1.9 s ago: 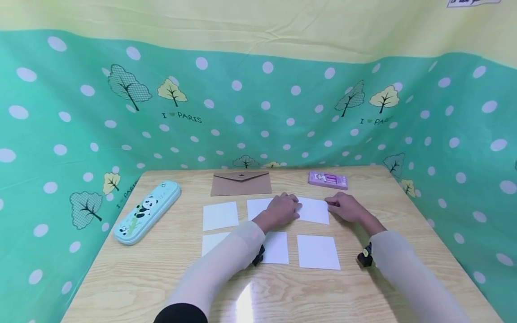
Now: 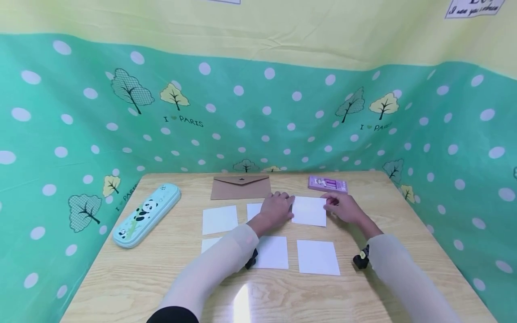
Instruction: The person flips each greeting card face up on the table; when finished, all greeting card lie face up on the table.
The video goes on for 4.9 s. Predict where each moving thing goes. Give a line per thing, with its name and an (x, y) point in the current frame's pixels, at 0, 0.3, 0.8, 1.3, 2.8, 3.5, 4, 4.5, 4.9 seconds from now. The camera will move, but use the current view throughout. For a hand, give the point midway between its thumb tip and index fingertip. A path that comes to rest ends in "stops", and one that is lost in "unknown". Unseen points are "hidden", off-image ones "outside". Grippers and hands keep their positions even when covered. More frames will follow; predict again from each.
left hand: (292, 207) (290, 200) (293, 203) (295, 212) (300, 212) (301, 235) (305, 264) stops
right hand: (322, 204) (322, 201) (325, 204) (325, 215) (322, 213) (324, 232) (328, 245) stops

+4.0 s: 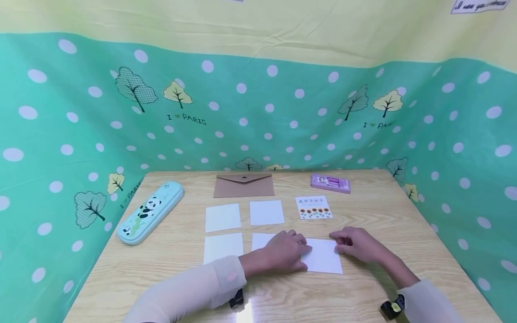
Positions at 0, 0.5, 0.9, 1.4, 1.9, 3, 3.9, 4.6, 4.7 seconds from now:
white greeting card with sunflowers: (321, 256) (321, 256) (321, 255) (321, 255) (321, 248) (326, 233) (327, 235) (318, 235) (318, 235)
left hand: (307, 262) (308, 262) (308, 262) (308, 262) (300, 242) (311, 236) (312, 240) (297, 228) (291, 226)
right hand: (331, 243) (334, 245) (333, 246) (331, 244) (333, 239) (339, 238) (339, 242) (322, 224) (316, 220)

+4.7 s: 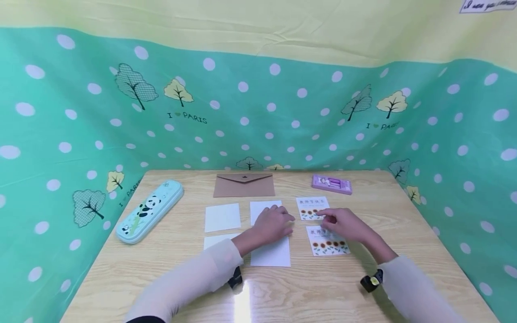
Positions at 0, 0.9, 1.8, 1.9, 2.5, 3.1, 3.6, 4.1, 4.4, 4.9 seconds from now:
white greeting card with plum blossom branch: (262, 208) (262, 208) (267, 213) (267, 213) (269, 210) (272, 205) (272, 207) stops
left hand: (291, 227) (250, 218) (251, 220) (252, 220) (251, 215) (252, 210) (254, 209) (259, 211) stops
right hand: (317, 221) (281, 203) (278, 205) (278, 205) (280, 200) (284, 199) (286, 208) (284, 216) (283, 216) (284, 212)

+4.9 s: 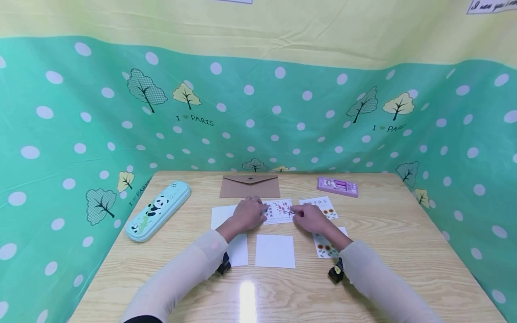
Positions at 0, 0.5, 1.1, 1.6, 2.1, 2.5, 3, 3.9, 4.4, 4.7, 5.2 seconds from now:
white greeting card with sunflowers: (275, 251) (275, 251) (275, 251) (275, 251) (275, 251) (275, 251) (277, 251) (283, 235) (285, 241) stops
left hand: (265, 213) (265, 213) (261, 226) (258, 250) (259, 255) (259, 255) (259, 251) (262, 239) (268, 238) (269, 239) (271, 243)
right hand: (289, 213) (290, 211) (289, 222) (287, 240) (290, 241) (289, 242) (289, 241) (299, 233) (297, 246) stops

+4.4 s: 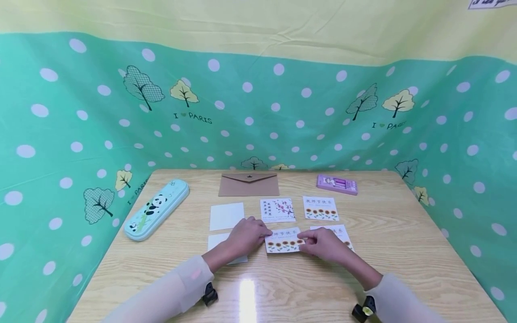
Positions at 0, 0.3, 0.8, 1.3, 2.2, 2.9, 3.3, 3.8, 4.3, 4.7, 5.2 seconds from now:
white greeting card with pink flowers: (227, 216) (227, 216) (227, 216) (227, 216) (227, 216) (228, 216) (227, 216) (226, 216) (228, 215) (230, 206) (232, 210)
left hand: (267, 237) (268, 237) (270, 241) (270, 242) (226, 221) (209, 222) (209, 223) (209, 223) (208, 220) (210, 211) (214, 210)
right hand: (296, 244) (295, 247) (294, 247) (295, 243) (262, 214) (240, 206) (240, 208) (238, 207) (240, 204) (242, 201) (240, 214)

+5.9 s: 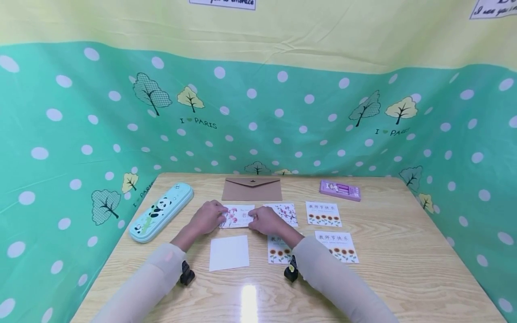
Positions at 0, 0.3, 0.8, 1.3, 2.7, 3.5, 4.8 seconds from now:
white greeting card with dark calligraphy: (229, 253) (229, 253) (229, 253) (229, 253) (230, 254) (229, 254) (235, 241)
left hand: (223, 215) (223, 215) (223, 215) (218, 226) (214, 260) (213, 257) (218, 242)
right hand: (245, 220) (244, 220) (245, 219) (246, 227) (242, 244) (240, 242) (247, 250)

